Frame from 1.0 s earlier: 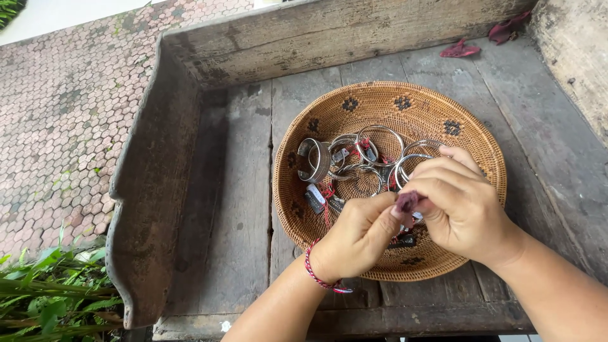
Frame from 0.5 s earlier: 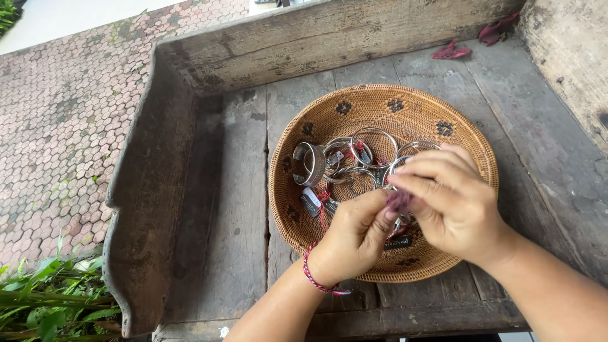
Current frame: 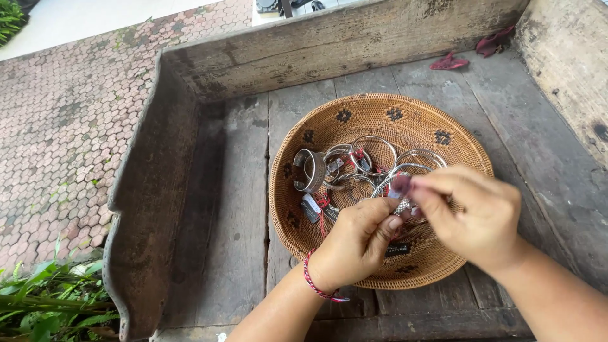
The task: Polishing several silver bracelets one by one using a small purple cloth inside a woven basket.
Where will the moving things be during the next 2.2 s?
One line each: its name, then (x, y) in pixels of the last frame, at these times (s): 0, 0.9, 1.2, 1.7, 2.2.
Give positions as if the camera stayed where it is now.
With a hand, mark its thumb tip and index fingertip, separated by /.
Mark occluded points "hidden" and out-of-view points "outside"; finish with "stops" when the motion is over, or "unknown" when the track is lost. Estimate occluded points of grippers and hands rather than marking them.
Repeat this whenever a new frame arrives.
left hand: (398, 220)/(403, 213) (396, 214)/(390, 222) (396, 216)/(401, 211) (394, 213)/(387, 222) (398, 219)/(405, 207)
right hand: (414, 191)/(416, 182) (406, 200)/(407, 193) (412, 193)/(413, 188) (405, 200)/(406, 191) (413, 192)/(414, 189)

